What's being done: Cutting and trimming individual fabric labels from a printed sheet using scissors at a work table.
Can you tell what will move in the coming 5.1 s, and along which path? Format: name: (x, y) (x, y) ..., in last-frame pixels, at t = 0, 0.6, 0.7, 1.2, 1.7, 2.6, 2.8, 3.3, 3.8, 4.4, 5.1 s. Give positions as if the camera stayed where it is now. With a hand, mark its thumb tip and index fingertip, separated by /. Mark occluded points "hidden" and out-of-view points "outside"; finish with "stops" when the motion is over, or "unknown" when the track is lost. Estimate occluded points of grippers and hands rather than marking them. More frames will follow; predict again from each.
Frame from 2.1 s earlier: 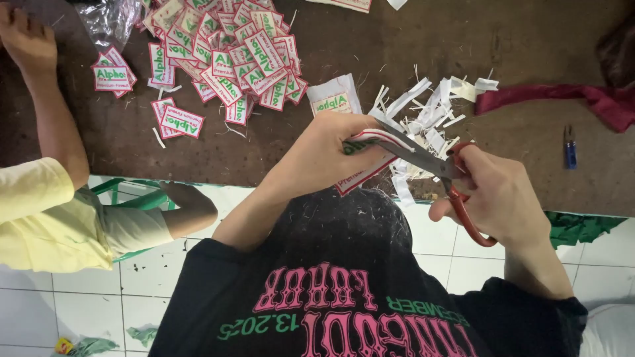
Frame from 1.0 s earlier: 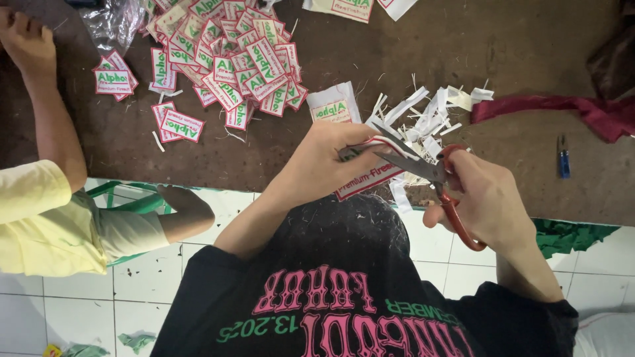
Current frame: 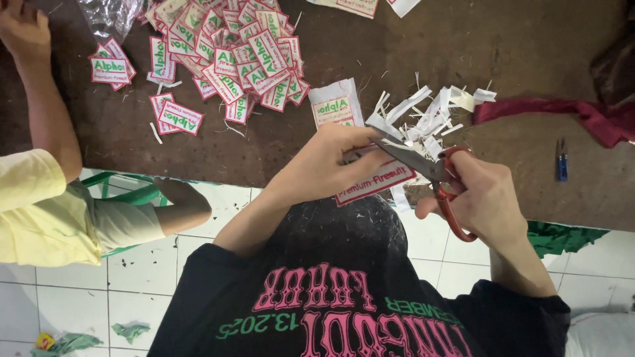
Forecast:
red-handled scissors: (436, 173) (431, 176) (428, 176) (437, 175) (416, 181) (401, 200) (394, 195) (388, 195) (382, 188) (383, 191) (414, 177)
red-bordered Alpha fabric label: (372, 173) (368, 173) (367, 173) (383, 163) (379, 119) (386, 36) (314, 16) (283, 24) stops
white sheet of Alpha labels: (337, 109) (337, 109) (337, 109) (337, 109) (337, 109) (337, 109) (337, 109) (342, 127) (355, 123) (357, 116) (362, 104)
left hand: (387, 151)/(399, 155) (385, 152)/(396, 156) (383, 151)/(394, 158) (377, 137)/(395, 133) (343, 103)/(359, 98) (370, 28)/(380, 35) (286, 16)/(287, 22) (320, 117)/(308, 113) (344, 108)/(327, 106) (332, 176)/(349, 150) (365, 107)/(366, 112)
right hand: (411, 213)/(464, 191) (407, 218)/(445, 192) (407, 225)/(441, 188) (424, 204)/(426, 189) (433, 214)/(383, 199) (381, 183)/(401, 213) (377, 184)/(393, 211) (369, 184)/(381, 202) (364, 188)/(379, 206) (367, 188)/(379, 203) (409, 187)/(395, 178)

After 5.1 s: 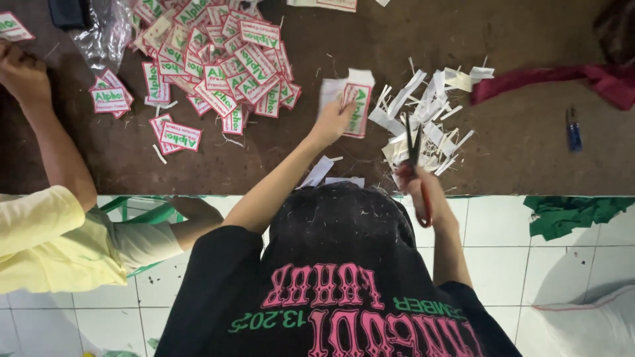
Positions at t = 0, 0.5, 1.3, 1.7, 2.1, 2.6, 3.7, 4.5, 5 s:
red-handled scissors: (414, 169) (423, 163) (404, 189) (398, 178) (399, 181) (399, 181) (398, 176) (397, 171) (393, 171)
white sheet of Alpha labels: (346, 104) (378, 92) (374, 78) (375, 93) (373, 96) (374, 96) (377, 99) (390, 108) (382, 108)
left hand: (357, 104)/(359, 108) (375, 91)/(374, 83) (353, 90)/(353, 83) (365, 100)/(372, 92) (365, 98)/(374, 91) (365, 99)/(376, 93) (370, 109)/(383, 100) (381, 117)/(395, 111) (376, 120)/(391, 113)
right hand: (409, 179)/(395, 172) (418, 167)/(399, 168) (407, 213)/(392, 201) (410, 208)/(384, 196) (421, 210)/(387, 199) (417, 214)/(383, 198) (411, 199)/(388, 196) (411, 192)/(376, 190) (403, 193)/(372, 190)

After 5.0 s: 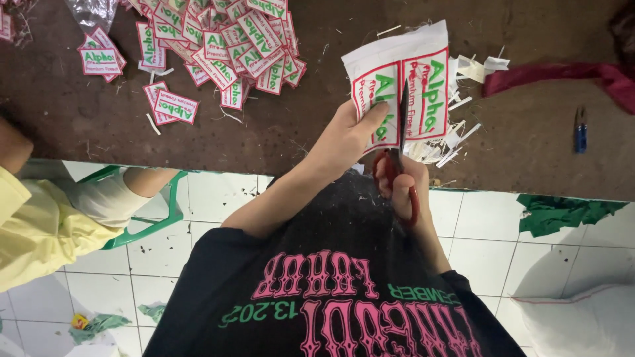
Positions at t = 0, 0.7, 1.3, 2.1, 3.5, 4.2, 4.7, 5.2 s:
red-handled scissors: (399, 159) (405, 158) (403, 161) (400, 154) (402, 147) (417, 165) (422, 170) (424, 171)
white sheet of Alpha labels: (400, 89) (405, 101) (410, 107) (410, 97) (420, 105) (425, 109) stops
left hand: (389, 102)/(405, 96) (396, 98)/(402, 88) (403, 95)/(398, 89) (398, 87)/(393, 87) (405, 103)/(405, 97) (375, 121)/(376, 119) (378, 126)/(389, 119) (381, 126)/(390, 117)
right hand: (408, 183)/(375, 177) (410, 173)/(382, 179) (413, 186)/(381, 178) (406, 180)/(379, 177) (412, 161)/(386, 179) (442, 191)/(392, 184) (431, 197)/(412, 184) (429, 196)/(417, 188)

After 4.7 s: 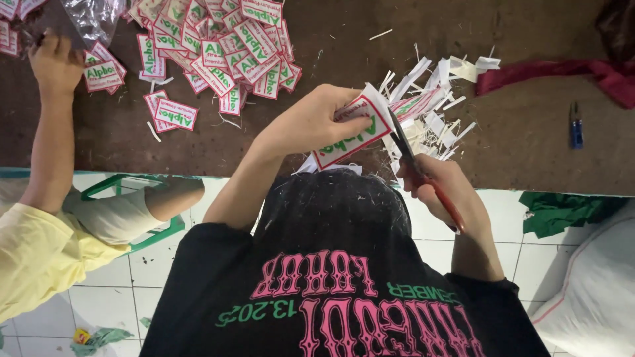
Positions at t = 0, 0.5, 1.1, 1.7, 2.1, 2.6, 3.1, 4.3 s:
red-handled scissors: (414, 167) (415, 168) (413, 167) (410, 164) (409, 163) (406, 163) (403, 165) (421, 142)
red-bordered Alpha fabric label: (352, 129) (351, 132) (350, 131) (352, 136) (352, 136) (352, 143) (355, 150) (384, 129)
left hand: (368, 123)/(378, 117) (370, 123)/(379, 115) (369, 120)/(376, 114) (362, 111)/(366, 118) (364, 108)/(370, 114) (369, 114)/(369, 126) (372, 124)/(372, 133) (378, 97)/(375, 87)
right hand: (423, 192)/(405, 182) (420, 191)/(410, 186) (416, 189)/(413, 190) (417, 188)/(403, 185) (410, 189)/(403, 186) (410, 189)/(396, 182) (407, 195)/(385, 185) (394, 151)/(381, 162)

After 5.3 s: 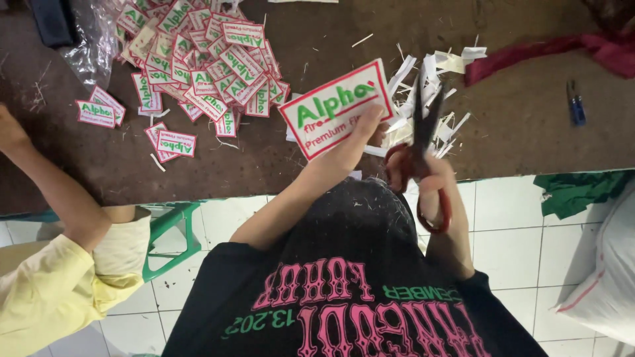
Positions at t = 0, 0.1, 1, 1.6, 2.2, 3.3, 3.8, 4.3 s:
red-handled scissors: (418, 155) (403, 166) (400, 161) (395, 160) (390, 157) (397, 146) (433, 118) (466, 120)
red-bordered Alpha fabric label: (336, 109) (330, 108) (341, 116) (338, 117) (339, 114) (353, 121) (363, 123) (386, 148)
left hand: (385, 116)/(386, 122) (384, 114)/(377, 116) (378, 125)/(395, 102) (372, 127)/(374, 106) (389, 119)/(385, 104) (392, 121)/(395, 134) (384, 126)/(391, 129) (343, 122)/(342, 90)
right hand: (435, 179)/(385, 165) (423, 186)/(377, 176) (417, 192)/(382, 181) (409, 190)/(383, 190) (401, 181)/(375, 188) (403, 155)/(382, 183) (397, 127)/(389, 139) (422, 139)/(418, 123)

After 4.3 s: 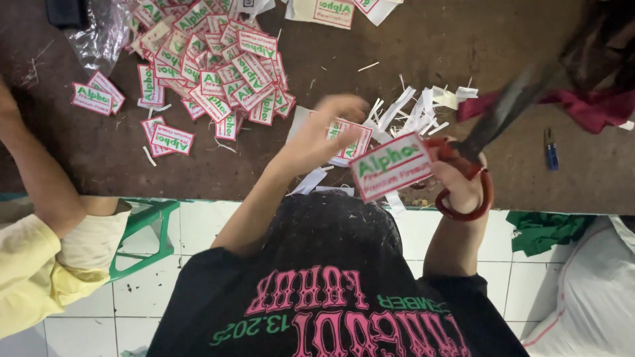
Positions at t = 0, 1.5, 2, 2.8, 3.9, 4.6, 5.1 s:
red-handled scissors: (470, 149) (425, 172) (422, 168) (415, 166) (413, 167) stops
red-bordered Alpha fabric label: (393, 167) (355, 99) (361, 103) (362, 107) stops
left hand: (361, 135)/(361, 106) (382, 126)/(378, 108) (384, 133)/(381, 110) (391, 139)/(387, 117) (388, 134)/(385, 115) (385, 139)/(382, 118) (379, 122)/(377, 103)
right hand: (428, 162)/(425, 147) (400, 200)/(431, 165) (400, 205)/(431, 172) (393, 205)/(420, 179) (398, 207)/(409, 177) (389, 201)/(408, 178) (397, 207)/(405, 177)

